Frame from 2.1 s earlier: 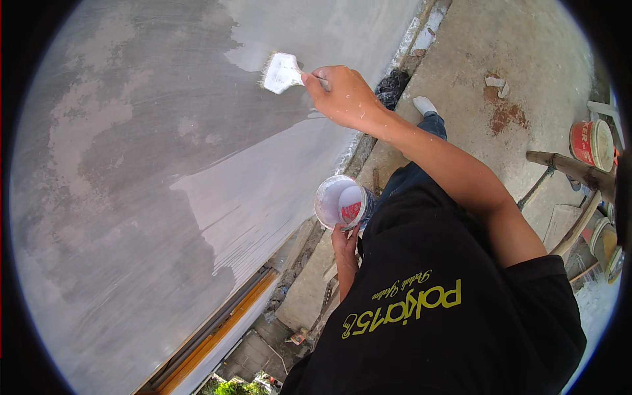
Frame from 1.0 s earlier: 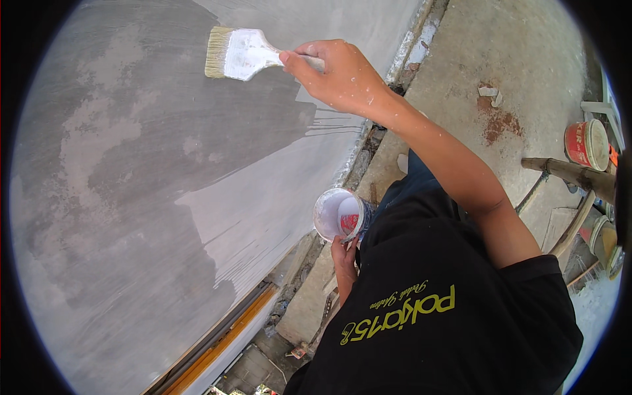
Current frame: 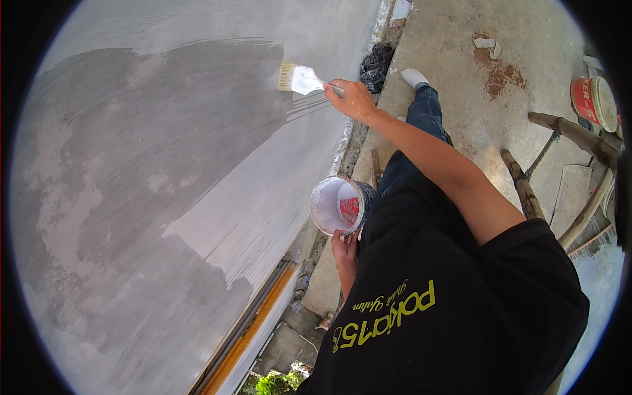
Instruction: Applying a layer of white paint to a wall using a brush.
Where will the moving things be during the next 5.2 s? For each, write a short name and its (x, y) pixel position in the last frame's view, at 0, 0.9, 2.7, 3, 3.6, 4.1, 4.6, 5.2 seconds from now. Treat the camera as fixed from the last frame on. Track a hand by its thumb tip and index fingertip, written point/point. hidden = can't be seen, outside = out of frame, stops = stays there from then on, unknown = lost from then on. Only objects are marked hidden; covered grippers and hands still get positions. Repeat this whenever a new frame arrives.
wide white paintbrush: (306, 81) (325, 99) (282, 146) (321, 127) (296, 141) (326, 126) (358, 136) (348, 124)
small paint bucket with red-patched bottom: (341, 205) (339, 213) (342, 210) (343, 198) (347, 176) (343, 172) (341, 154) (340, 141)
left hand: (342, 232)/(342, 225) (341, 239)/(343, 233) (345, 235)/(345, 229) (344, 224)/(342, 218) (339, 214)/(339, 206) (343, 199)/(334, 199) (345, 184)/(334, 188) (344, 171)/(335, 175)
right hand: (327, 88)/(330, 85) (335, 106)/(343, 110) (302, 161)/(308, 158) (330, 143)/(336, 138) (315, 159)/(309, 154) (347, 121)/(355, 120) (374, 135)/(367, 130) (363, 130)/(358, 125)

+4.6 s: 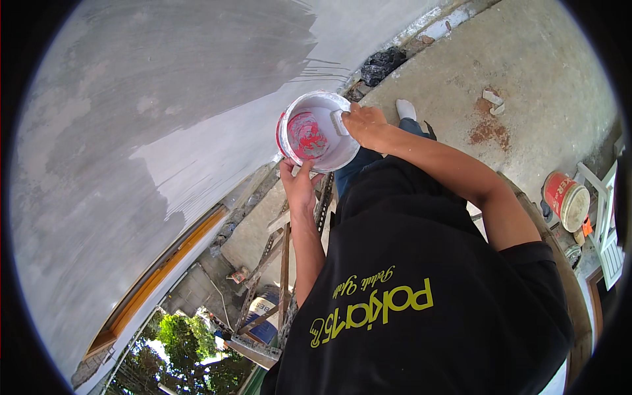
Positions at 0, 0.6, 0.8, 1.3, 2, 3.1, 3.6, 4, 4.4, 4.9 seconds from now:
wide white paintbrush: (341, 123) (337, 109) (334, 105) (343, 102) (341, 90) (344, 92) (344, 94) stops
small paint bucket with red-patched bottom: (318, 132) (323, 121) (322, 117) (322, 109) stops
left hand: (311, 160)/(299, 159) (315, 148)/(305, 148) (311, 143)/(302, 144) (309, 135)/(299, 136) stops
right hand: (355, 128)/(351, 122) (347, 120)/(345, 113) (352, 114)/(359, 110) (360, 113)/(369, 102) (363, 104)/(370, 96) (367, 104)/(373, 98) (368, 107)/(373, 101) (367, 109)/(370, 101) (367, 108)/(373, 104) (369, 109)/(375, 105)

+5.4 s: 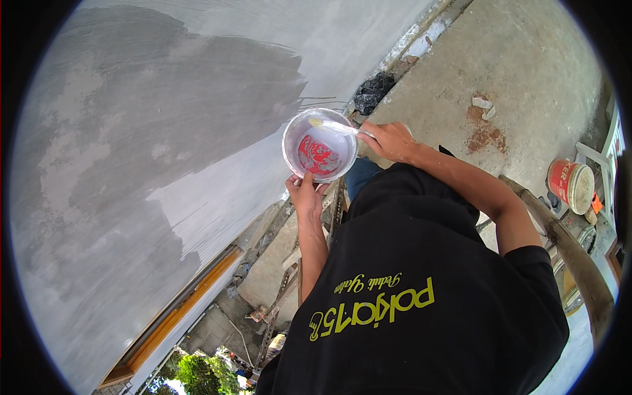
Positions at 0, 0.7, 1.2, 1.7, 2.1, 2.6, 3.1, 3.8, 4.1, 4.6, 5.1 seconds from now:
wide white paintbrush: (338, 126) (332, 127) (328, 141) (335, 128) (330, 104) (249, 20) (323, 41) (274, 44) (312, 50) (312, 48) (339, 59)
small paint bucket with red-patched bottom: (320, 145) (318, 146) (316, 148) (317, 146) (312, 153) (300, 183) (305, 186) (303, 178) (303, 183) stops
left hand: (311, 170)/(300, 173) (309, 172)/(299, 172) (306, 172)/(298, 173) (307, 172)/(298, 172) (304, 178)/(296, 179) (295, 208)/(295, 203) (297, 210)/(299, 206) (297, 203)/(299, 198) (297, 208)/(298, 202) (295, 210)/(297, 205) (300, 212)/(298, 205)
right hand: (362, 136)/(367, 131) (358, 140)/(361, 132) (354, 148)/(357, 139) (358, 137)/(363, 132) (352, 108)/(359, 110) (301, 47)/(303, 53) (348, 58)/(351, 64) (312, 65)/(319, 72) (337, 68)/(343, 68) (335, 65)/(343, 70) (356, 71)/(362, 73)

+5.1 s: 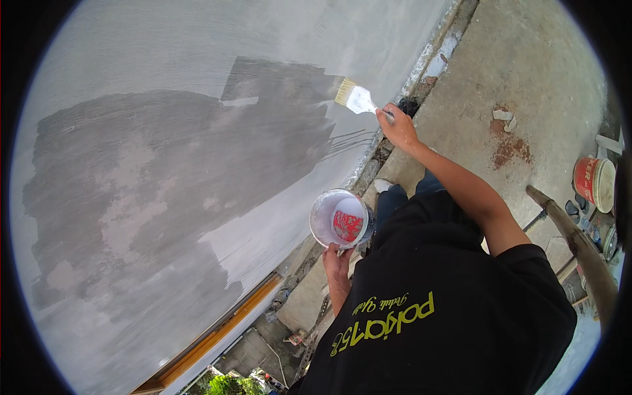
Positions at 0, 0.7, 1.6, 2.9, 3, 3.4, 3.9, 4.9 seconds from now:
wide white paintbrush: (360, 101) (331, 114) (357, 71) (367, 71) (370, 73) (375, 88) (364, 67) outside
small paint bucket with red-patched bottom: (341, 219) (346, 212) (341, 211) (338, 202) (340, 201) stops
left hand: (337, 244)/(335, 238) (339, 237)/(341, 230) (335, 235)/(333, 232) (335, 225)/(332, 226) (335, 224)/(332, 225) (339, 222)/(334, 222) (337, 224)/(337, 221) (338, 223)/(337, 217)
right hand: (377, 112)/(383, 112) (357, 128)/(362, 128) (380, 82)/(386, 86) (386, 80)/(395, 82) (389, 82)/(396, 84) (393, 93)/(399, 94) (382, 70)/(391, 74) outside/(378, 4)

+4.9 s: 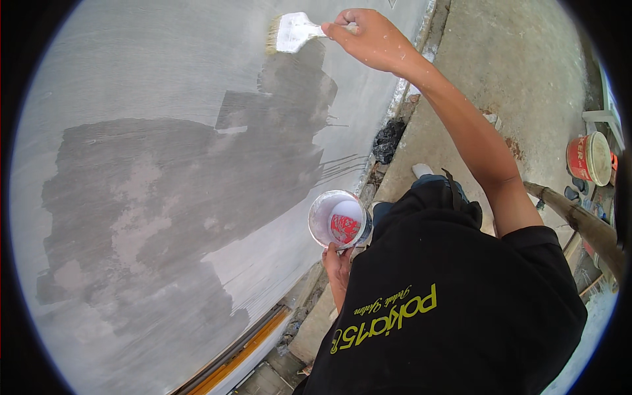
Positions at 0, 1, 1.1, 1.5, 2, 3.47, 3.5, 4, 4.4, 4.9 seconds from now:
wide white paintbrush: (298, 32) (242, 70) (264, 76) (283, 112) (288, 124) (268, 91) (275, 92) (161, 96) (204, 107) (273, 70)
right hand: (326, 29)/(340, 32) (279, 76)/(292, 78) (301, 81)/(311, 83) (306, 124)/(315, 122) (318, 139)/(323, 137) (296, 101)/(301, 107) (305, 102)/(309, 107) (199, 97)/(216, 97) (239, 117)/(252, 118) (312, 77)/(312, 85)

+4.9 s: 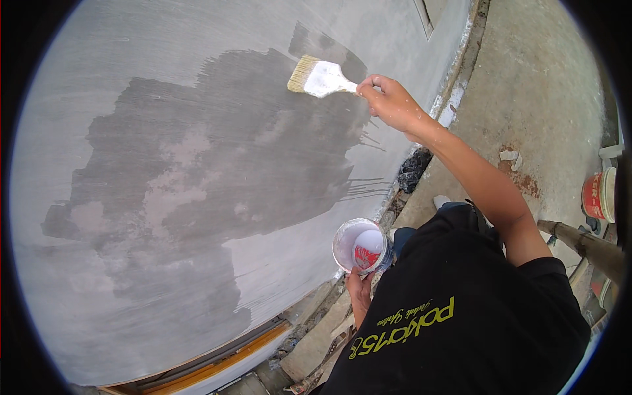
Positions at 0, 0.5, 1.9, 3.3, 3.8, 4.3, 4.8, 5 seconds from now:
wide white paintbrush: (325, 79) (262, 22) (238, 34) (386, 208) (381, 212) (384, 217) (374, 213) (376, 210)
small paint bucket with red-patched bottom: (361, 246) (360, 240) (361, 235) (370, 220) stops
left hand: (358, 269)/(358, 262) (354, 261)/(355, 257) (355, 257)/(354, 254) (363, 244)/(355, 242) (366, 242)/(355, 240) (363, 243)/(355, 242) (359, 242)/(352, 242) (358, 246)/(351, 246)
right hand: (358, 91)/(356, 98) (305, 28)/(310, 37) (272, 42)/(286, 51) (410, 205)/(411, 199) (392, 216)/(386, 211) (393, 218)/(399, 212) (391, 215)/(393, 211) (392, 213)/(393, 210)

